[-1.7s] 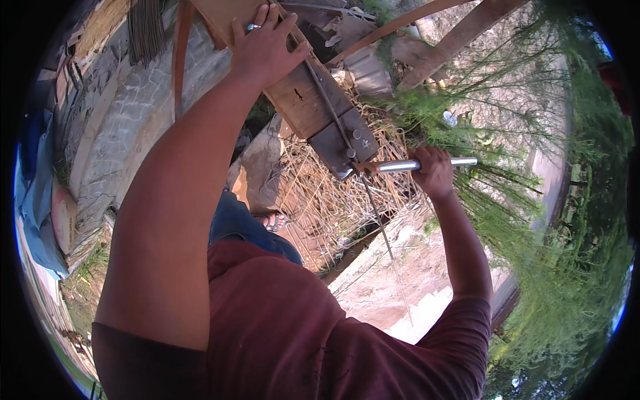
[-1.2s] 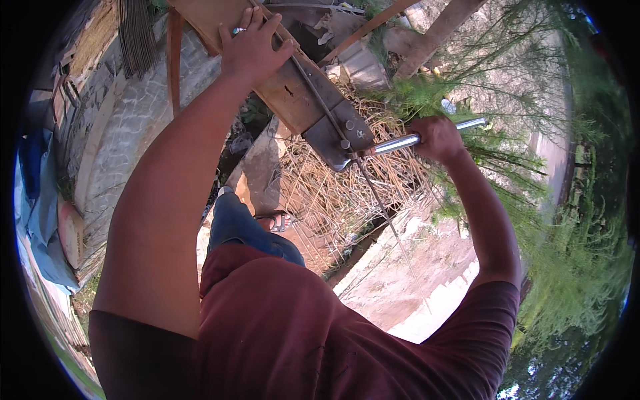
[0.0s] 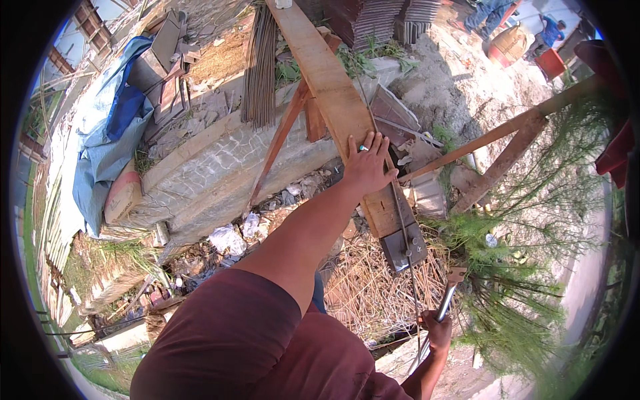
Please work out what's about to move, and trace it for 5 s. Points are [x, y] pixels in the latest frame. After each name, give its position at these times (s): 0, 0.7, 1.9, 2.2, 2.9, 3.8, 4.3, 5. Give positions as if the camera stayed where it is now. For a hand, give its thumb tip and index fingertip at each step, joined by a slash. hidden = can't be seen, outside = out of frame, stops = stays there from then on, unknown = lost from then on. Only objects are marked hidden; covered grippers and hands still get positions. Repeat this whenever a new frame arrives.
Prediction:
chrome rebar bending wrench: [444, 304] [420, 324] [433, 320] [430, 322] [431, 321] [450, 265] [451, 270] [453, 270]
right hand: [428, 313]/[426, 316] [412, 326]/[412, 327] [412, 326]/[413, 327] [412, 326]/[414, 326] [419, 322]/[419, 326] [449, 259]/[457, 261] [447, 262]/[456, 268] [459, 269]/[458, 268]

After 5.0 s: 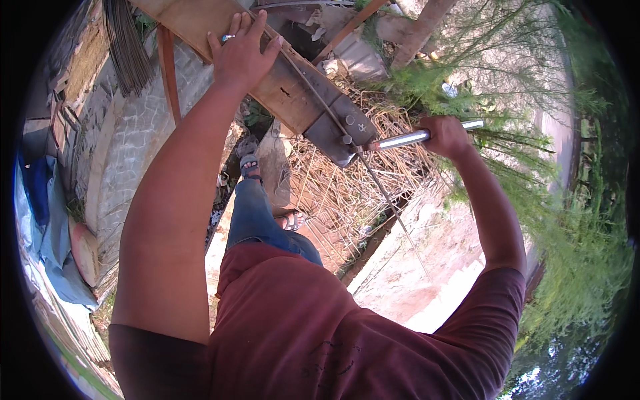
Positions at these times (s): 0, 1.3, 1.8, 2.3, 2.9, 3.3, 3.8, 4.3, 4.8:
chrome rebar bending wrench: [418, 136] [397, 133] [387, 162] [371, 201] [367, 206] [329, 213] [356, 193] [497, 207] [475, 169]
steel rebar rod: [318, 98] [333, 111] [307, 243] [316, 171] [325, 121] [316, 97] [343, 117] [435, 6] [301, 99]
left hand: [277, 39]/[262, 11] [262, 28]/outside [281, 337]/[279, 342] [162, 263]/[159, 264] [152, 256]/[150, 258] [126, 231]/[125, 234] [209, 211]/[202, 212] [173, 251]/[178, 254] [174, 263]/[178, 266]
right hand: [426, 133]/[423, 132] [444, 185]/[451, 182] [448, 211]/[455, 208] [375, 248]/[387, 251] [371, 253]/[375, 255] [329, 259]/[323, 270] [349, 244]/[354, 246] [434, 253]/[453, 243] [434, 227]/[436, 223]

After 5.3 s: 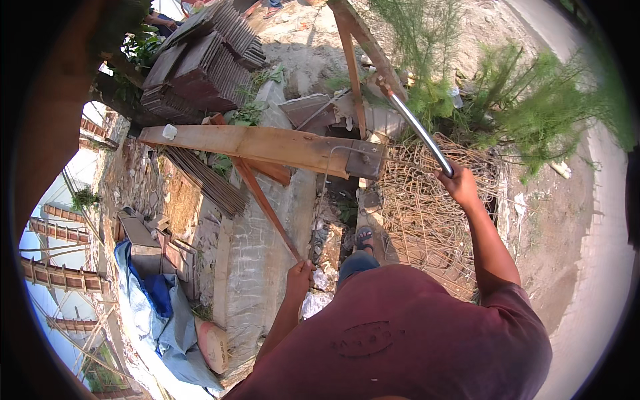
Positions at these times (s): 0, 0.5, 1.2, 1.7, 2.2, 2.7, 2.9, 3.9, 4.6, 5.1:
chrome rebar bending wrench: [418, 127] [426, 155] [422, 146] [430, 150] [426, 149] [418, 146] [420, 149] [418, 146] [424, 152] [439, 142]
steel rebar rod: [338, 147] [348, 152] [343, 148] [353, 148] stops
left hand: [309, 261]/[314, 271] [289, 246]/[291, 255] [309, 204]/[313, 213] [331, 176]/[334, 185] [189, 153]/[206, 138] [139, 302]/[127, 300] [139, 287]/[126, 282] [154, 252]/[180, 234] [311, 192]/[313, 206] [311, 194]/[310, 206]
right hand: [437, 173]/[446, 172] [435, 196]/[446, 197] [427, 189]/[441, 194] [432, 191]/[447, 194] [430, 189]/[444, 190] [424, 189]/[440, 194] [426, 190]/[439, 197] [425, 189]/[437, 189] [428, 189]/[442, 196] [456, 183]/[466, 188]

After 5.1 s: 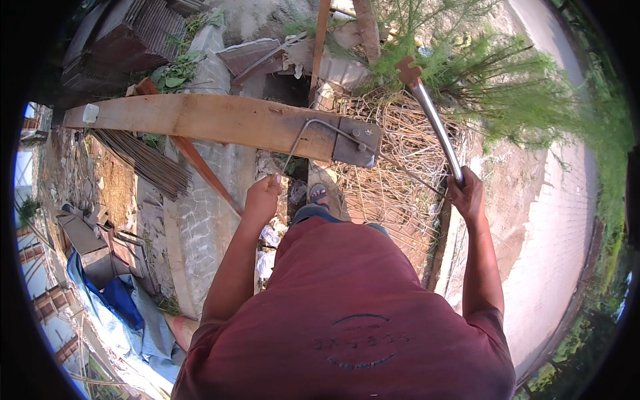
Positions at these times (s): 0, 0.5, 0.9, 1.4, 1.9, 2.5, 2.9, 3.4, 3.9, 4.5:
chrome rebar bending wrench: [436, 124] [439, 151] [435, 133] [429, 127] [427, 118] [413, 112] [427, 121] [410, 173] [419, 166] [422, 176]
steel rebar rod: [328, 125] [331, 129] [331, 130] [331, 131] [329, 126] [307, 114] [324, 121] [318, 112] [323, 110] [332, 114]
left hand: [277, 179]/[276, 191] [275, 181]/[273, 194] [276, 182]/[273, 197] [276, 185]/[274, 199] [277, 177]/[278, 193] [236, 274]/[232, 272] [240, 290]/[230, 282] [226, 286]/[226, 285] [221, 292]/[223, 293] [226, 290]/[227, 290]
right hand: [451, 173]/[460, 180] [468, 140]/[478, 145] [454, 115]/[465, 117] [454, 105]/[448, 101] [454, 104]/[455, 102] [450, 115]/[452, 115] [458, 128]/[461, 127] [431, 191]/[441, 187] [442, 188]/[453, 180] [446, 209]/[457, 200]

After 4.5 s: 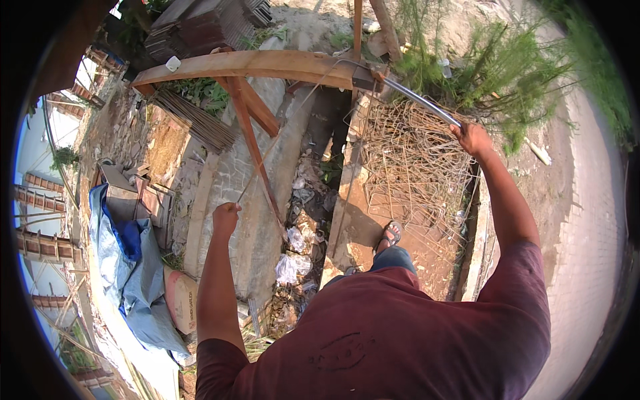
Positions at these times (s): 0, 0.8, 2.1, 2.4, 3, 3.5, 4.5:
chrome rebar bending wrench: [422, 101] [419, 106] [478, 47] [471, 60] [452, 19] [390, 116] [409, 25]
steel rebar rod: [354, 63] [347, 61] outside outside outside [237, 112] [237, 20]
left hand: [237, 205]/[239, 211] [241, 212]/[241, 218] outside outside outside [236, 58]/[233, 82] [231, 33]/[233, 42]
right hand: [448, 126]/[460, 130] [444, 140]/[454, 148] [444, 78]/[446, 83] [434, 95]/[438, 102] [423, 45]/[428, 47] [373, 145]/[381, 148] [417, 65]/[426, 62]

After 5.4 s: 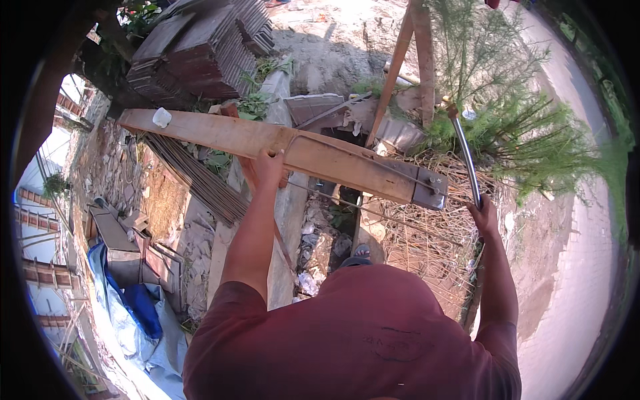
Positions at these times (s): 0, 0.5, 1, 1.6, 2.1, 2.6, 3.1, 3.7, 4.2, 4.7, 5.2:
chrome rebar bending wrench: [467, 157] [447, 149] [446, 150] [442, 148] [443, 152] [500, 173] [490, 180] [470, 162] [466, 170] [473, 219] [473, 210]
steel rebar rod: [289, 144] [268, 144] [273, 138] [272, 138] [283, 128] [292, 126] [279, 129] [346, 155] [270, 132] [279, 127] hidden
left hand: [280, 154]/[273, 158] [254, 158]/[267, 161] [253, 153]/[260, 160] [255, 156]/[262, 164] [290, 139]/[276, 126] [292, 141]/[276, 126] [282, 144]/[273, 129] [284, 141]/[271, 131] [275, 145]/[265, 131] [285, 140]/[272, 126] unknown
right hand: [466, 203]/[477, 200] [454, 193]/[465, 192] [452, 194]/[462, 191] [449, 193]/[460, 191] [451, 194]/[462, 192] [497, 210]/[504, 217] [510, 170]/[515, 168] [475, 136]/[480, 134] [488, 143]/[485, 142] [502, 228]/[505, 233] [506, 214]/[508, 216]

